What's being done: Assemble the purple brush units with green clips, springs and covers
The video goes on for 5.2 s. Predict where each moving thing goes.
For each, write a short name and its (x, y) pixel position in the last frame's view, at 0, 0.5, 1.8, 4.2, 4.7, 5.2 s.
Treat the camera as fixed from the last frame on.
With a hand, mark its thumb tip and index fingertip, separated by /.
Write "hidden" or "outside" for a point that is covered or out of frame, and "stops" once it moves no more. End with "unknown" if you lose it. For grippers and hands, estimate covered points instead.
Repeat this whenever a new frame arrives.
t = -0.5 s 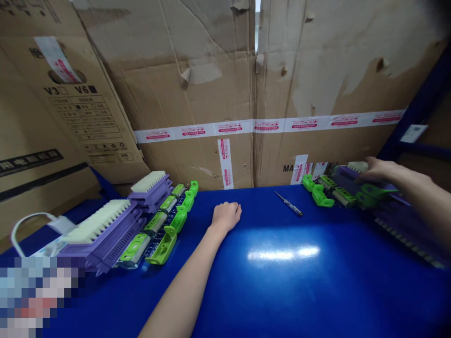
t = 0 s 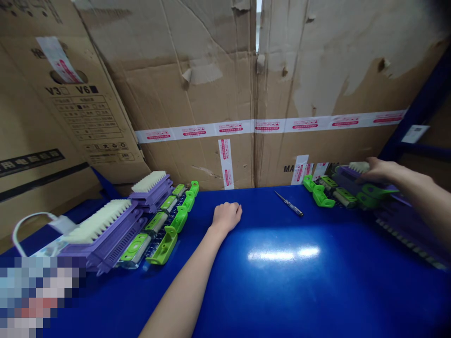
purple brush with white bristles: (420, 221) (420, 221) (420, 221) (340, 193) (270, 212) (265, 211)
left hand: (239, 206)/(236, 211) (239, 206)/(236, 212) (240, 206)/(236, 212) (239, 206)/(236, 211) (240, 206)/(236, 212) (253, 211)/(249, 194)

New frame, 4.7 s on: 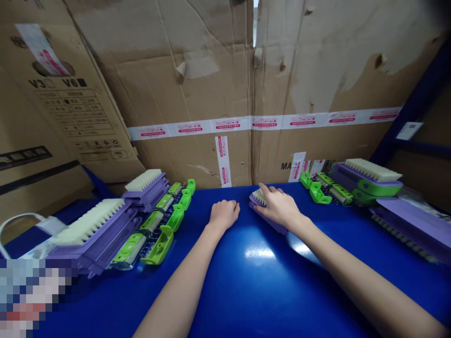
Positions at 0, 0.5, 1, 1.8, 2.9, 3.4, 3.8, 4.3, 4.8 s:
purple brush with white bristles: (268, 209) (262, 208) (253, 200) (233, 194) (237, 194) (238, 193) (239, 194) stops
green plastic clip: (319, 194) (319, 194) (319, 194) (318, 190) (269, 196) (270, 197) (267, 199) (269, 200) (270, 198)
left hand: (238, 204)/(233, 210) (251, 208)/(246, 192) (254, 209)/(243, 194) (234, 199)/(223, 189) (247, 199)/(239, 193) (244, 202)/(239, 189) (237, 203)/(241, 191) (230, 203)/(239, 190) (243, 204)/(240, 188)
right hand: (256, 205)/(259, 184) (257, 193)/(256, 181) (266, 193)/(263, 184) (313, 196)/(314, 192) (277, 200)/(265, 193) (279, 202)/(267, 194) (276, 204)/(265, 196) (272, 206)/(269, 191) (271, 198)/(272, 180)

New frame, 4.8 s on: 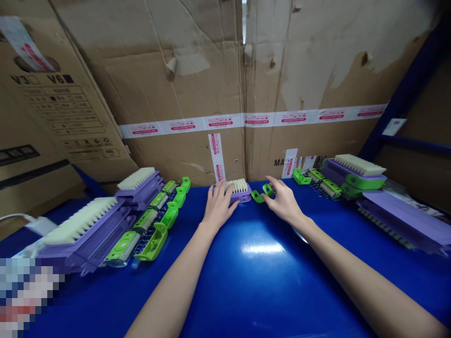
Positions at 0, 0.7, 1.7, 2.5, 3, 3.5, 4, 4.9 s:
purple brush with white bristles: (233, 192) (234, 192) (235, 193) (239, 193) (240, 194) (240, 194) (243, 196) (239, 199)
green plastic clip: (262, 193) (258, 203) (267, 204) (259, 201) (259, 201) (259, 201) (260, 204) (257, 207)
left hand: (237, 200)/(234, 185) (235, 199)/(235, 187) (238, 200)/(236, 189) (242, 203)/(242, 191) (243, 205)/(244, 192) (243, 204)/(244, 193) (246, 207)/(246, 197) (249, 211)/(240, 191)
right hand: (264, 193)/(265, 176) (263, 189)/(266, 183) (267, 223)/(264, 183) (254, 208)/(259, 178) (254, 208)/(259, 177) (257, 208)/(262, 174) (254, 212)/(256, 180) (247, 211)/(247, 180)

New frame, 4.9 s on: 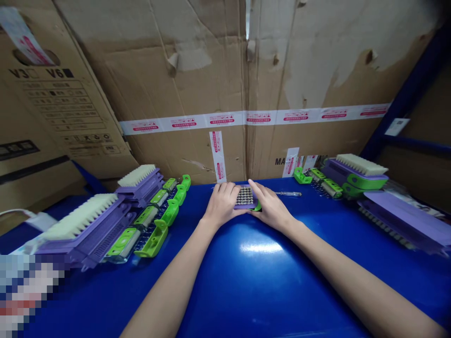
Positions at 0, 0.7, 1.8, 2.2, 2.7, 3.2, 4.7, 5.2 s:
green plastic clip: (258, 206) (255, 198) (254, 197) (254, 196) (252, 194) (253, 193) (254, 204) (253, 204)
right hand: (247, 209)/(248, 178) (256, 197)/(256, 175) (254, 194)/(260, 178) (250, 199)/(252, 183) (250, 198)/(253, 183) (251, 196)/(255, 182) (255, 190)/(258, 184) (255, 191)/(259, 183)

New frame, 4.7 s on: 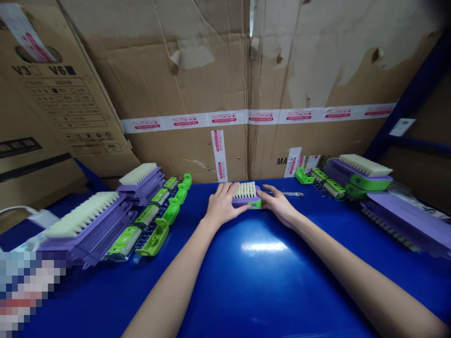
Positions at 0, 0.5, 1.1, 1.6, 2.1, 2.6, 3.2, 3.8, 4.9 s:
left hand: (249, 206)/(239, 184) (249, 206)/(239, 184) (247, 208)/(240, 184) (249, 208)/(240, 186) (248, 209)/(240, 186) (249, 212)/(241, 188) (247, 211)/(240, 186) (255, 201)/(236, 197) (253, 204)/(243, 186)
right hand: (257, 189)/(260, 183) (257, 190)/(260, 182) (254, 198)/(257, 181) (254, 209)/(256, 181) (253, 210)/(255, 181) (253, 213)/(254, 181) (254, 211)/(255, 181) (266, 195)/(261, 180) (272, 191)/(269, 178)

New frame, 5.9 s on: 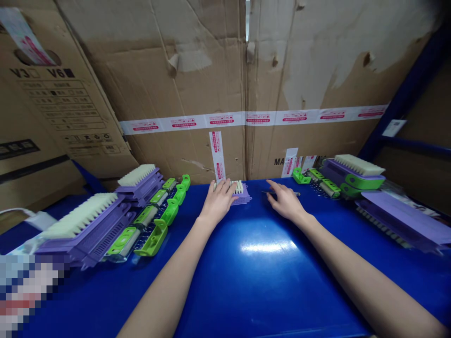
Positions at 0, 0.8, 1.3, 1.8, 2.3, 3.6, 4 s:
green and clear cover: (330, 188) (330, 188) (325, 184) (325, 184) (324, 184) (264, 191) (264, 193)
right hand: (269, 193)/(267, 181) (300, 179)/(302, 170) (326, 187)/(326, 181) (327, 190)/(327, 185) (326, 189)/(327, 185) (276, 195)/(266, 187) (277, 197)/(265, 189)

